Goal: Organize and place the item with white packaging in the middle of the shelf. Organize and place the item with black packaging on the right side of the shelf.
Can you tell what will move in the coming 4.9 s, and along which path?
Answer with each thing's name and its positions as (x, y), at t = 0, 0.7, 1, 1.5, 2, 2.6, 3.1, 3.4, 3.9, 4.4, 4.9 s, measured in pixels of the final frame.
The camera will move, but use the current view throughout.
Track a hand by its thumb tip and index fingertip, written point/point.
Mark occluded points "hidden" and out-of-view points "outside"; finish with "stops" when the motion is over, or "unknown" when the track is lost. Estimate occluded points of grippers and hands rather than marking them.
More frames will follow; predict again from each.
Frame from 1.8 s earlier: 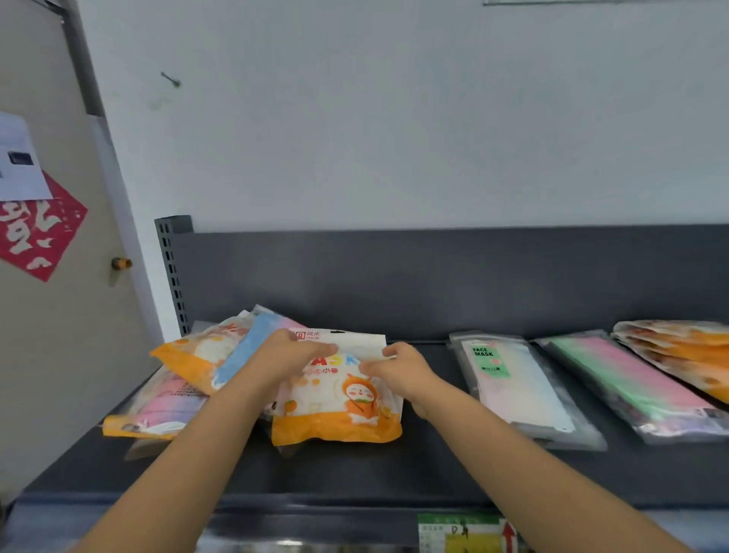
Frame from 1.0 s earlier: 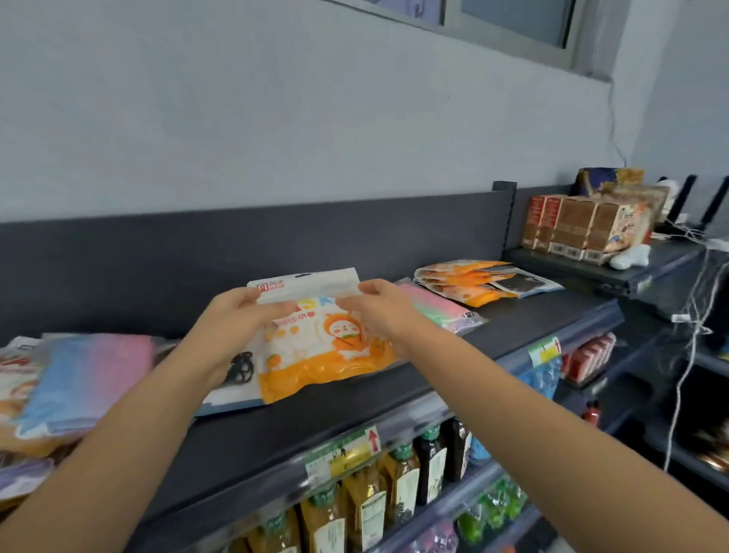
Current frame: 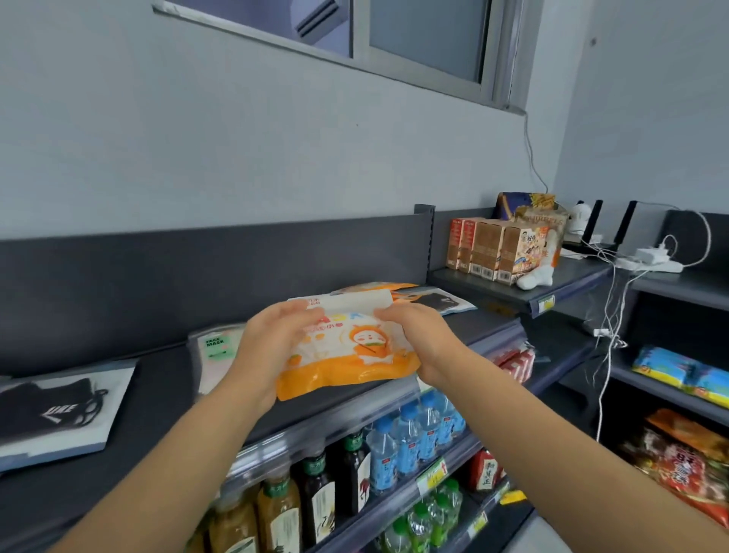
orange and white cartoon mask pack: (345, 344) (372, 286) (381, 270) (368, 288) stops
black mask pack with white and blue card: (55, 410) (55, 410) (55, 410) (55, 410) (55, 410) (55, 410) (51, 415) (58, 414) (74, 378) (209, 324) (413, 318)
left hand: (327, 309)/(321, 304) (352, 256)/(353, 258) (367, 241)/(363, 247) (364, 262)/(359, 273) (363, 262)/(360, 267) (251, 311)/(189, 301) outside outside (39, 369)/outside (170, 315)/(151, 302) (404, 305)/(380, 291)
right hand: (365, 310)/(371, 308) (392, 262)/(395, 270) (397, 244)/(401, 253) (384, 257)/(384, 269) (391, 252)/(389, 265) (273, 298)/(273, 288) (67, 406)/(112, 391) (47, 403)/(90, 389) (83, 359)/(109, 325) (217, 312)/(249, 285) (444, 306)/(461, 305)

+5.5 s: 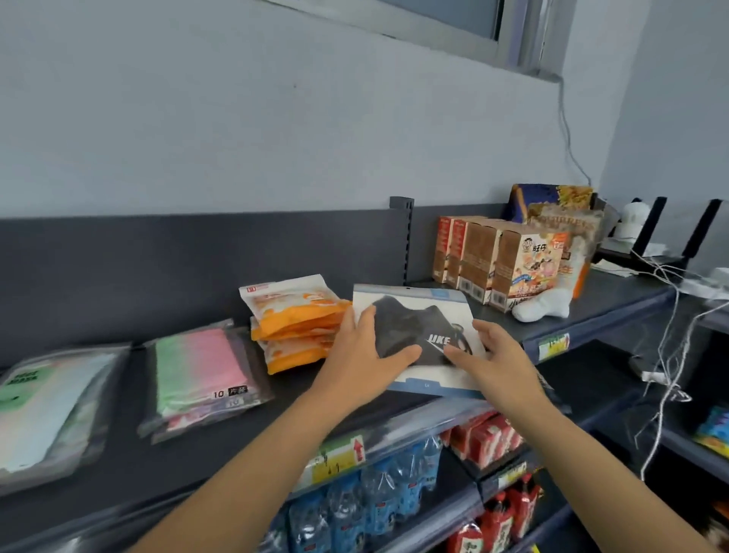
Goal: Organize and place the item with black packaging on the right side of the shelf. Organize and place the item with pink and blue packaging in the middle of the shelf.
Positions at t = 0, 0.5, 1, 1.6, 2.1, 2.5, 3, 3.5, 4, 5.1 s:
black mask pack with white and blue card: (416, 339) (409, 326) (382, 334) (387, 327) (408, 325) stops
pink and blue mask pack: outside outside outside outside outside outside outside outside outside (95, 377)
left hand: (423, 345)/(378, 301) (448, 349)/(395, 303) (420, 336)/(377, 317) (421, 334)/(389, 308) (375, 343)/(324, 307) outside unknown
right hand: (443, 341)/(468, 316) (425, 315)/(436, 310) (403, 324)/(413, 320) (405, 315)/(412, 304) (366, 322)/(371, 303) (38, 447)/(88, 364) outside outside outside (111, 377)/(149, 332)

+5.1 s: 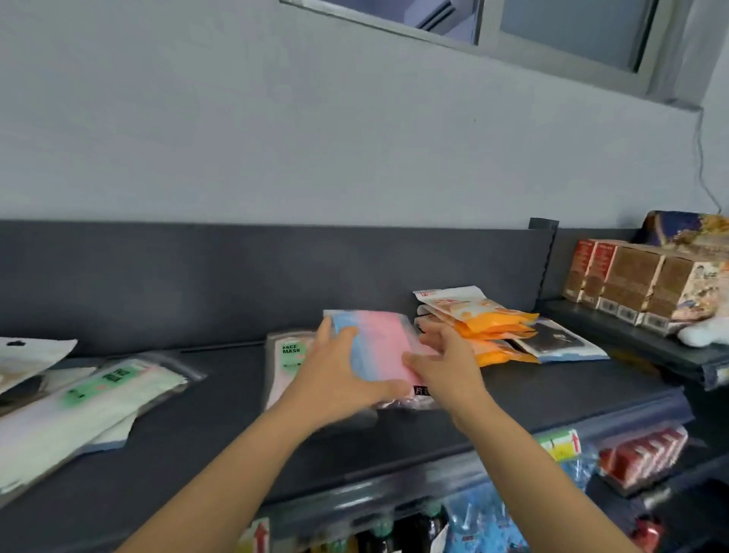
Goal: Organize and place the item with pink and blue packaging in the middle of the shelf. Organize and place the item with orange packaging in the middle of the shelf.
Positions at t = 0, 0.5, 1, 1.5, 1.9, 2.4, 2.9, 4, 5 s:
pink and blue mask pack: (380, 353) (407, 352) stops
orange and white cartoon mask pack: (25, 359) (25, 359) (25, 359) outside outside (171, 316) (505, 348) (478, 306) (455, 298)
left hand: (409, 386)/(362, 323) (459, 384)/(401, 337) (245, 361)/(189, 298) outside outside (127, 351)/(119, 308) (521, 364)/(455, 325) (497, 297)/(455, 289) (233, 428)/(95, 426)
right hand: (406, 355)/(419, 323) (436, 347)/(425, 339) (283, 340)/(282, 322) outside outside (182, 333)/(232, 294) (546, 370)/(552, 337) (512, 294)/(499, 293) (320, 372)/(305, 342)

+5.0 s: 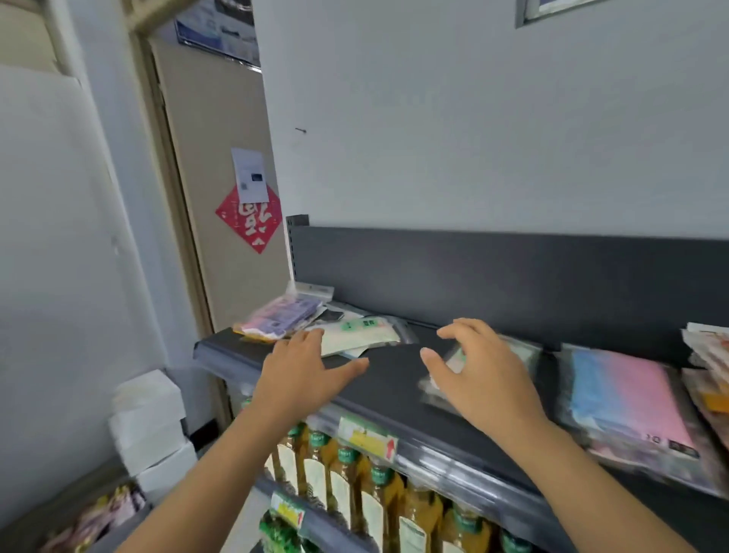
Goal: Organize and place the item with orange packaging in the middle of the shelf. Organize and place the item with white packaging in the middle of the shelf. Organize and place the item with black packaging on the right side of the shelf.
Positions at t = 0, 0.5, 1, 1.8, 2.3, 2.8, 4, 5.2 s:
white face mask pack with green label: (357, 335) (357, 335) (364, 353) (425, 331) (496, 384) (494, 374) stops
black mask pack with white and blue card: (333, 316) (333, 316) (333, 316) (333, 316) (333, 316) (333, 316) (351, 332) (382, 311)
left hand: (368, 356)/(324, 330) (330, 348)/(314, 320) (355, 347)/(352, 314) (389, 301)/(392, 292) (468, 358)/(458, 342) (384, 323)/(373, 307) (346, 333)/(351, 325) (349, 312)/(355, 301)
right hand: (424, 342)/(434, 323) (343, 340)/(364, 337) (363, 326)/(379, 331) (410, 300)/(443, 294) (490, 358)/(522, 351) (401, 313)/(421, 312) (360, 316)/(371, 316) (420, 313)/(443, 292)

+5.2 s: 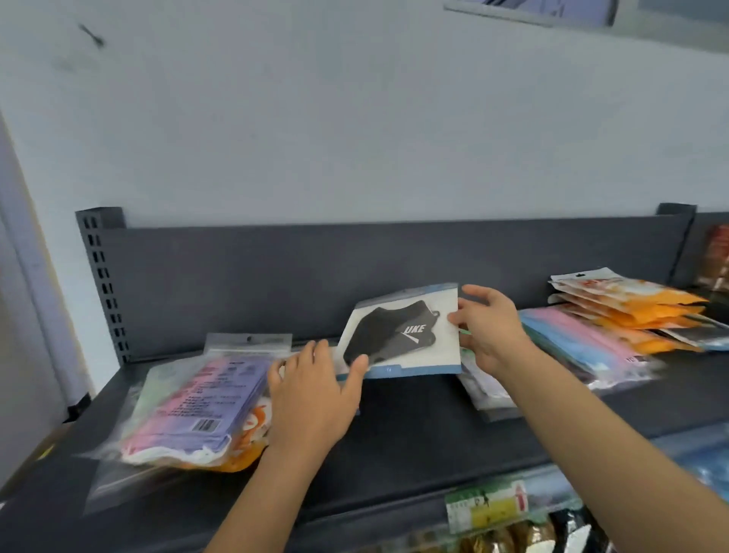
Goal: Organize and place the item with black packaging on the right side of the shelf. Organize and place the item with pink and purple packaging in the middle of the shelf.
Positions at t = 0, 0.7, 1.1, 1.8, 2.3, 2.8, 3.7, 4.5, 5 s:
black mask pack with white and blue card: (399, 333) (646, 328) outside outside (686, 329) (704, 329) stops
pink and purple mask pack: (203, 405) (203, 405) (203, 405) (203, 405) (203, 405) (203, 405) (203, 405) (212, 393) (277, 341)
left hand: (363, 350)/(328, 332) (645, 324)/(602, 290) outside outside outside/(711, 321) outside outside/(282, 543) (191, 372)/(145, 386) (250, 327)/(228, 315)
right hand: (452, 321)/(458, 290) outside/(724, 317) outside outside outside outside (493, 450)/(452, 402) (229, 380)/(237, 365) (311, 339)/(325, 299)

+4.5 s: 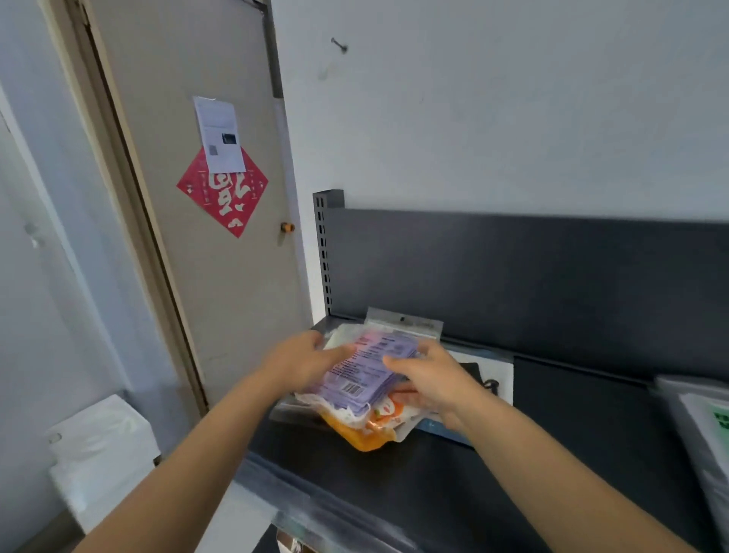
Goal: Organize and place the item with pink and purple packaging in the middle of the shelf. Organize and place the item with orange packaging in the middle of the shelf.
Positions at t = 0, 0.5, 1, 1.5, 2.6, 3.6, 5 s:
pink and purple mask pack: (367, 367) (438, 344) outside outside outside stops
orange and white cartoon mask pack: (374, 422) (374, 422) (374, 422) (374, 422) (367, 393) hidden outside
left hand: (355, 342)/(327, 340) (397, 322)/(389, 301) outside outside (362, 359)/(327, 349) outside outside
right hand: (380, 361)/(391, 350) (459, 354)/(490, 311) outside outside (385, 394)/(424, 383) unknown

